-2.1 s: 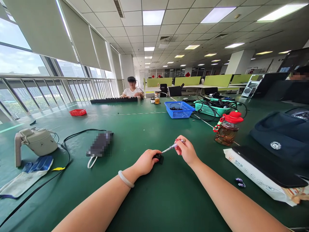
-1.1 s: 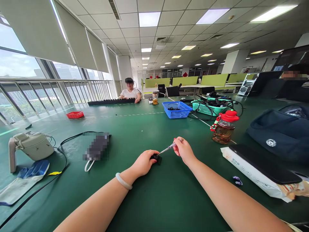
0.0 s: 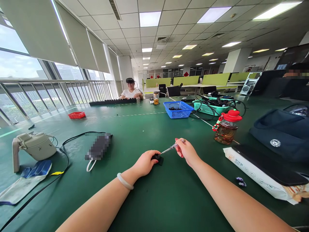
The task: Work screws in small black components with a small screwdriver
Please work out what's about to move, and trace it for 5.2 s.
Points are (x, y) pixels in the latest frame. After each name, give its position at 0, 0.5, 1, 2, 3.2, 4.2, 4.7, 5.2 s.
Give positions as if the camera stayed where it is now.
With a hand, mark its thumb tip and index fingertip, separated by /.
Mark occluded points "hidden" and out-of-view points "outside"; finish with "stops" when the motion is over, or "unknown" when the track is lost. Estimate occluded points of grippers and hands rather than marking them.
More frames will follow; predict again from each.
small screwdriver: (173, 146) (172, 146) (171, 146) (171, 148) (169, 148) (166, 149) (166, 149) (161, 150)
right hand: (173, 138)/(178, 145) (171, 140)/(175, 144) (171, 140)/(174, 146) (173, 141)/(175, 146) (170, 144)/(172, 146) (164, 150)/(162, 145) (169, 148)/(166, 143) (165, 151)/(156, 144)

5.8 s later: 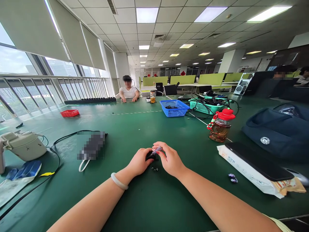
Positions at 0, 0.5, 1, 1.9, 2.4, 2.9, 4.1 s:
small screwdriver: (157, 150) (163, 145) (162, 146) (160, 147) (160, 147) (161, 145) (172, 143)
left hand: (151, 160)/(155, 151) (151, 160)/(154, 151) (151, 160)/(155, 152) (151, 160)/(155, 151) (152, 160)/(155, 151) (151, 160)/(155, 151) (140, 150)/(143, 147)
right hand: (159, 151)/(153, 146) (166, 144)/(167, 138) (165, 144)/(163, 140) (162, 148)/(158, 143) (160, 147)/(160, 144) (161, 144)/(162, 142) (174, 139)/(176, 137)

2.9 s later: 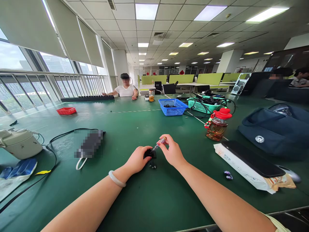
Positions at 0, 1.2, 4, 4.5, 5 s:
small screwdriver: (159, 143) (169, 141) hidden hidden (169, 129)
black rectangular plastic frame: hidden (138, 149) (136, 157) stops
left hand: (149, 158)/(152, 149) (138, 148)/(141, 145) unknown
right hand: (159, 142)/(160, 140) (172, 137)/(174, 135) unknown

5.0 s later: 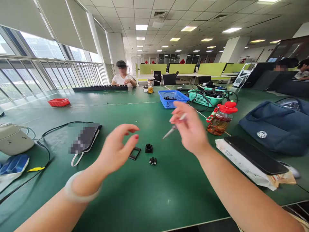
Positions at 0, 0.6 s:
small screwdriver: (174, 127) (167, 140)
left hand: (138, 137)/(137, 130) (159, 164)/(160, 154)
right hand: (175, 120)/(170, 110) (169, 133)/(160, 128)

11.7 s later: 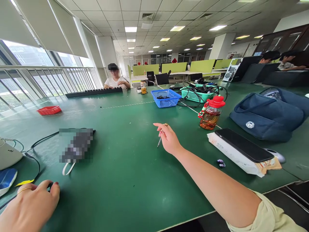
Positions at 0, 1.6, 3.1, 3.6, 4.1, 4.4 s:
small screwdriver: (160, 139) (161, 139) (153, 140) (152, 141) (152, 143) hidden
black switch assembly: hidden (81, 176) (143, 150) (143, 150) (143, 150) (139, 150)
right hand: (162, 132)/(153, 126) (163, 132)/(153, 126) (154, 138)/(156, 134) (153, 139)/(153, 137) (153, 142)/(151, 141) (149, 151)/(142, 155)

